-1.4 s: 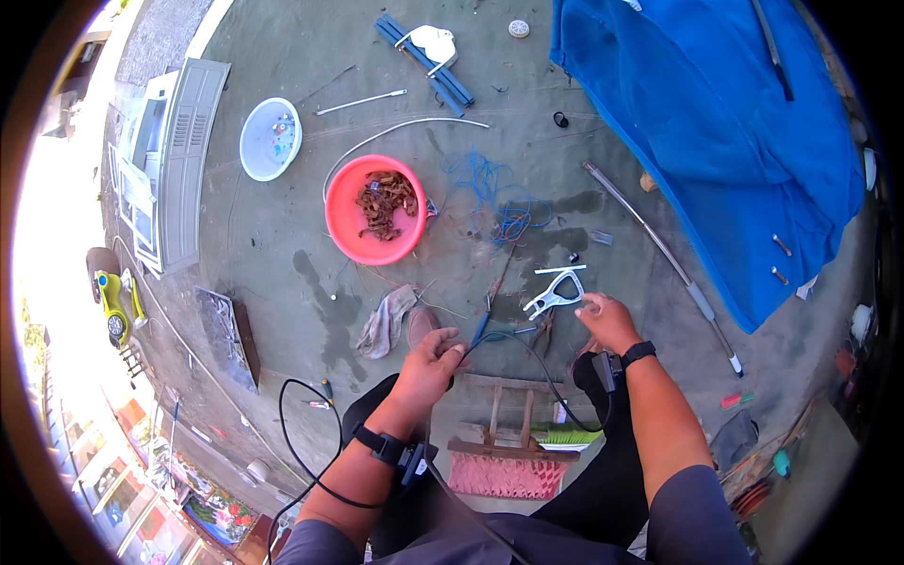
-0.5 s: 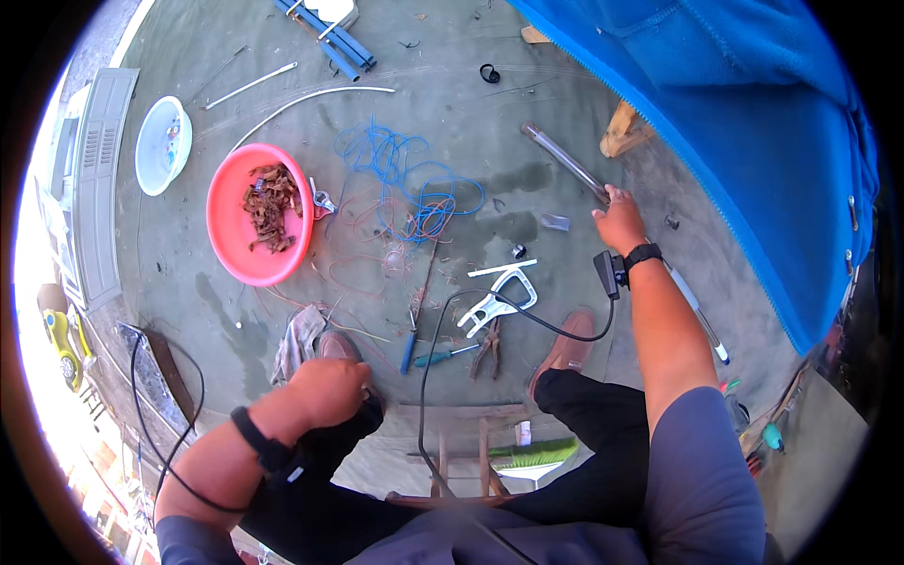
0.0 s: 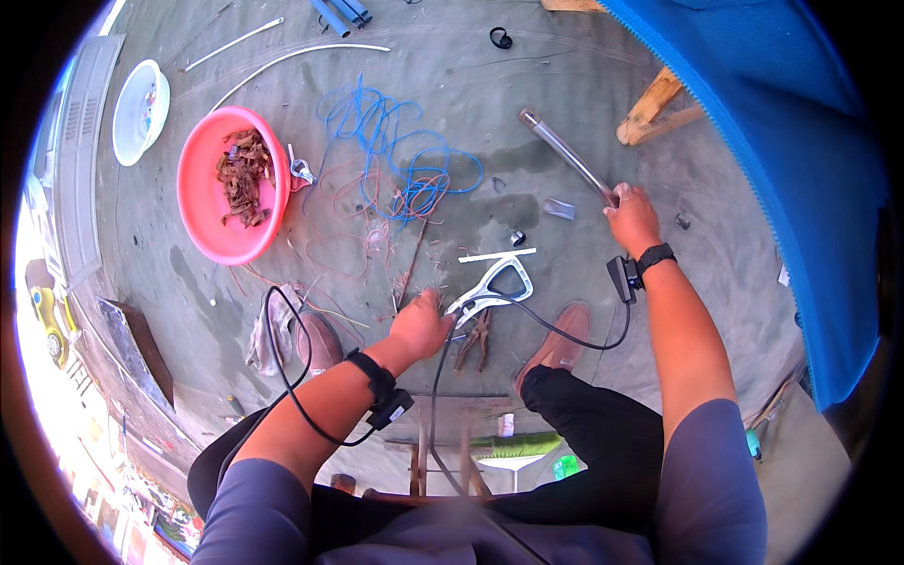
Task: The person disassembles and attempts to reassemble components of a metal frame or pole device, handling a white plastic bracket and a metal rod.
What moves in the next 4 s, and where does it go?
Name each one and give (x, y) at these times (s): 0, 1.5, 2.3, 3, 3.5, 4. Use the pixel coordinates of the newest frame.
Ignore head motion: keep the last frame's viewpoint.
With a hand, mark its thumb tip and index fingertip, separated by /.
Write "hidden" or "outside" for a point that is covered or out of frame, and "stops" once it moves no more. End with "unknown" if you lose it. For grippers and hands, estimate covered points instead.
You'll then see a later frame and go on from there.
long chrome metal pole: (646, 234) outside outside (655, 298) (603, 200) (587, 180)
white plastic handle bracket: (490, 290) hidden hidden (222, 409) (351, 322) (345, 302)
left hand: (450, 317)/(435, 300) outside outside/(178, 561) (230, 395)/(216, 357) (338, 324)/(345, 303) (328, 285)/(327, 265)
right hand: (609, 208)/(617, 194) outside outside (585, 264)/(610, 215) (563, 189)/(581, 177) (565, 175)/(572, 160)

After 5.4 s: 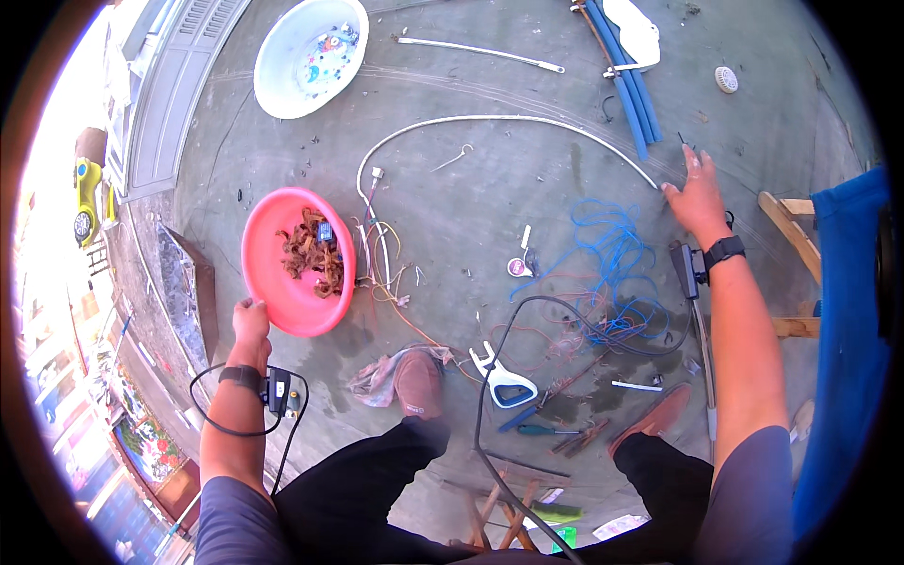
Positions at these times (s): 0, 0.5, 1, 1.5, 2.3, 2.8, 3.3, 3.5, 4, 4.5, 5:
pink basin with scraps: (298, 261) (305, 284) stops
shiny flat metal strip: (480, 52) (480, 52) (480, 52) (480, 52) (483, 88) (496, 103) (518, 126) (556, 227) outside outside (538, 558)
dark flat metal strip: (410, 6) (410, 6) (410, 6) (426, 18) (449, 86) (468, 74) (504, 54) (521, 101) (614, 543) outside (585, 558)
left hand: (257, 296)/(251, 293) (434, 79)/(443, 56) (450, 62)/(460, 52) (444, 38)/(450, 27) (477, 92)/(479, 91) (485, 102)/(485, 101) (518, 83)/(508, 63) (549, 130)/(539, 100) outside (569, 556)/(574, 545) (555, 535)/(560, 520)
right hand: (669, 186)/(687, 146) (664, 198)/(674, 148) (661, 204)/(672, 154) (660, 202)/(673, 155) (657, 193)/(669, 148) (655, 187)/(666, 144) (687, 217)/(692, 175) (707, 249)/(709, 206) outside outside outside/(632, 557)

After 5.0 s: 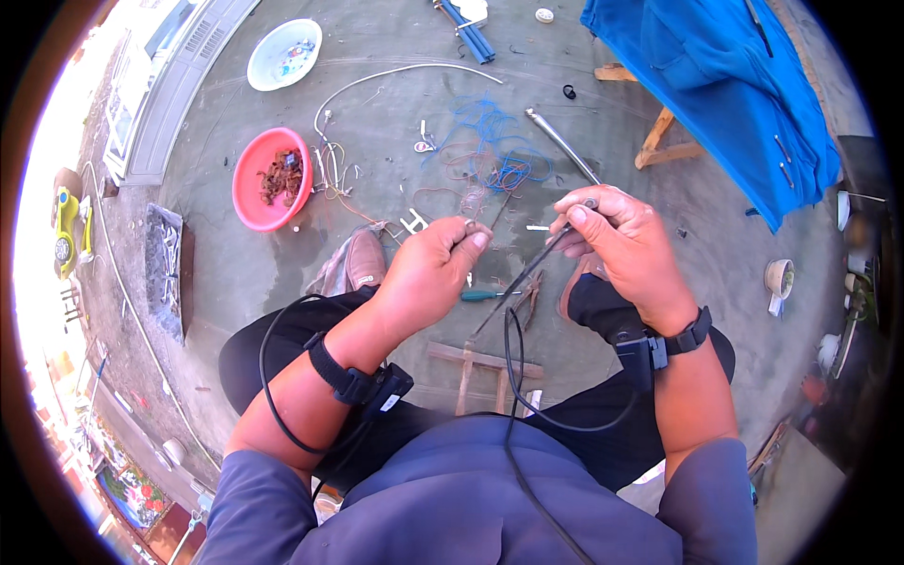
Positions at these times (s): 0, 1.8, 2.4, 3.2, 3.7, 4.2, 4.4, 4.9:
long chrome metal pole: (596, 182) (604, 204) (648, 155) (804, 339) (727, 333) (680, 277) (654, 258) (615, 268)
white plastic handle bracket: (420, 226) (422, 262) (462, 211) (509, 188) (486, 188) (483, 187) (494, 182) (482, 141)
shiny flat metal strip: (470, 254) (463, 294) stops
dark flat metal strip: (531, 268) (482, 293) stops
small grey plastic sleeve: hidden hidden (637, 163) (760, 389) (672, 393) (643, 330) (624, 302) hidden
left hand: (479, 238)/(485, 240) (434, 276)/(418, 279) (461, 223)/(458, 214) (468, 215)/(466, 194) (455, 229)/(466, 192) (452, 232)/(469, 193) (458, 231)/(472, 192) (462, 182)/(468, 144)
right hand: (576, 206)/(559, 210) (598, 209)/(599, 200) (643, 176)/(626, 162) (746, 336)/(747, 286) (673, 344)/(670, 295) (640, 302)/(631, 257) (621, 280)/(617, 234) (578, 282)/(591, 220)

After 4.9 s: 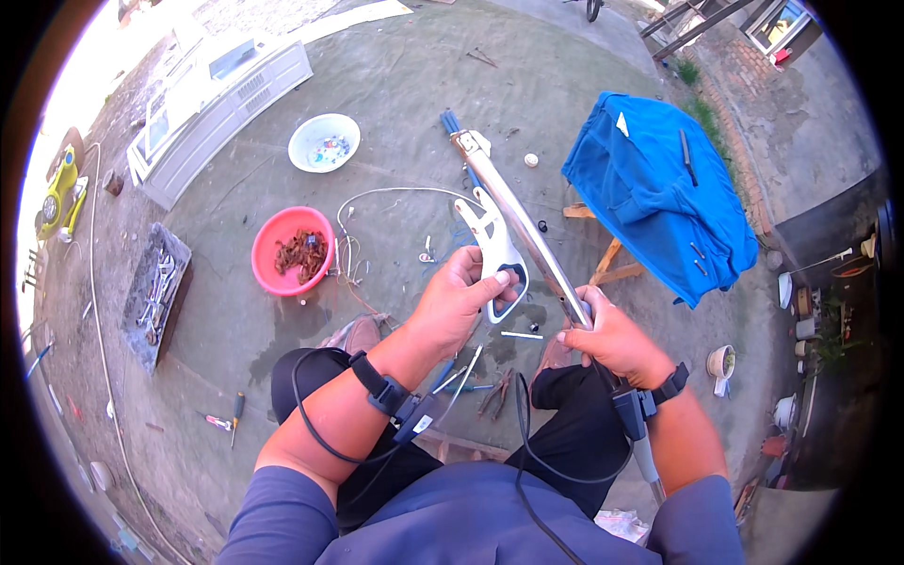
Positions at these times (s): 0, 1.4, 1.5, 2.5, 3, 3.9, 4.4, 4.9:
long chrome metal pole: (585, 322) (547, 336) (541, 334) (548, 338) (551, 346) (522, 373) (511, 378) (508, 383)
white plastic handle bracket: (496, 254) (494, 257) (493, 255) (498, 255) (501, 250) (446, 190) (443, 204) (443, 206)
small grey plastic sleeve: hidden (560, 295) (550, 300) (536, 320) (541, 324) (508, 354) (497, 351) (494, 355)
left hand: (501, 272)/(500, 252) (486, 248)/(487, 255) (486, 248)/(487, 254) (494, 247)/(494, 255) (496, 247)/(496, 252) (453, 203)/(453, 205) (452, 210)/(445, 204) (448, 213)/(441, 207)
right hand: (562, 335)/(566, 304) (573, 294)/(572, 283) (556, 307)/(561, 292) (531, 347)/(536, 301) (547, 326)/(530, 322) (525, 337)/(491, 363) (483, 360)/(489, 369) (508, 340)/(482, 349)

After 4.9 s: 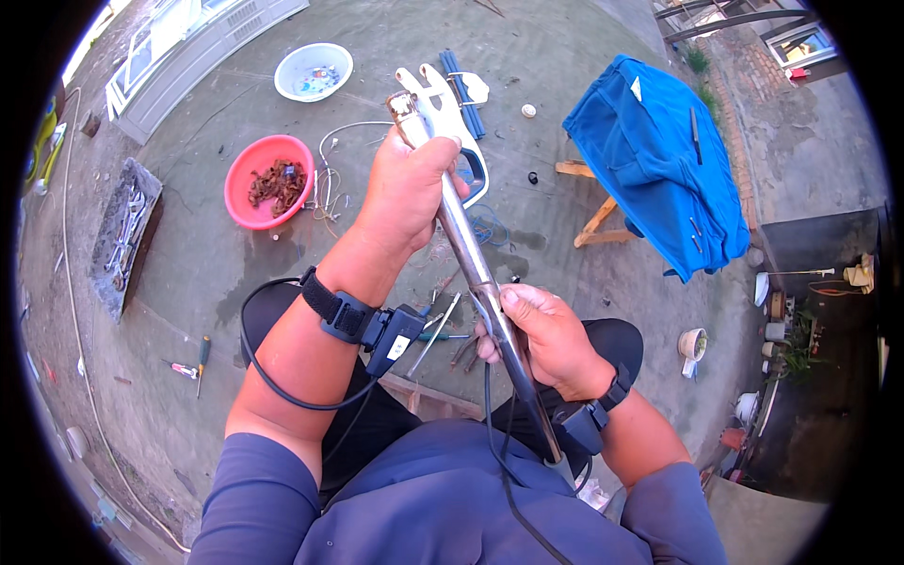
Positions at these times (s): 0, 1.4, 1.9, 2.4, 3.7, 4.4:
right hand: (507, 288)/(475, 297) (480, 318)/(478, 322) (462, 328)/(474, 317) (460, 320)/(471, 309) (496, 307)/(473, 327) (500, 303)/(475, 321)

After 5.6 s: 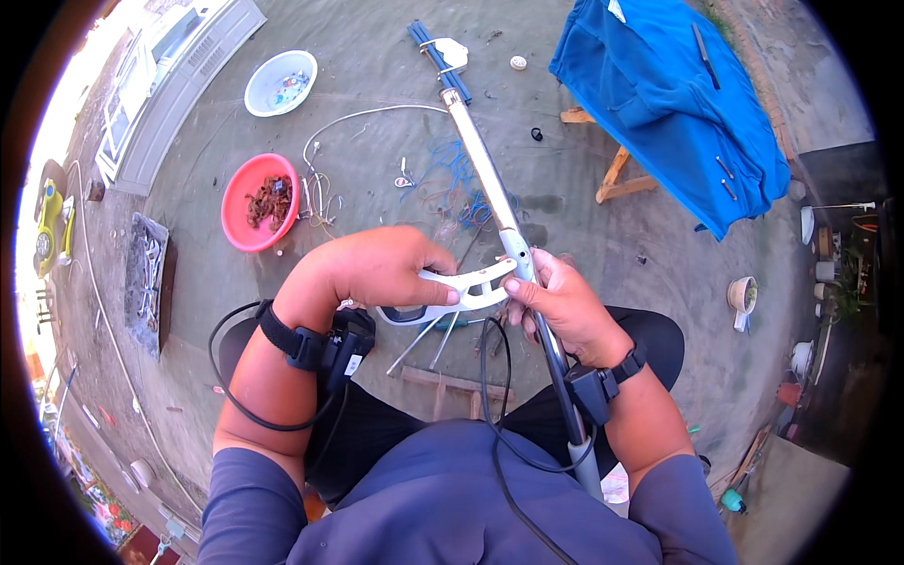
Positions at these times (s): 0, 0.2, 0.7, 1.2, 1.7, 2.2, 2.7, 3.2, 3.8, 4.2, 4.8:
long chrome metal pole: (534, 299) (535, 299) (559, 284) (531, 287) (521, 289) (519, 282) stops
white plastic handle bracket: (449, 292) (448, 285) (466, 229) (460, 203) (461, 202) (451, 211) (444, 215) (449, 196) (449, 187) (453, 183) (442, 190)
small grey plastic sleeve: (518, 256) (516, 253) (544, 224) (512, 230) (504, 238) (501, 234) (497, 234) (499, 247) (495, 248) stops
left hand: (455, 300)/(447, 288) (446, 292)/(441, 261) (430, 233)/(428, 227) (419, 182)/(425, 175) (424, 182)/(429, 169) (418, 193)/(422, 181) (414, 200)/(426, 193) (463, 230)/(467, 211) (468, 227)/(466, 203) (472, 226)/(470, 204) (463, 227)/(467, 205)
right hand: (508, 275)/(502, 267) (503, 278)/(499, 267) (533, 248)/(526, 236) (504, 259)/(494, 248) (506, 246)/(495, 239) (521, 242)/(498, 237) (518, 240)/(492, 237) (520, 233)/(492, 240) (511, 243)/(489, 241) (520, 236)/(488, 240) (520, 234)/(492, 243)

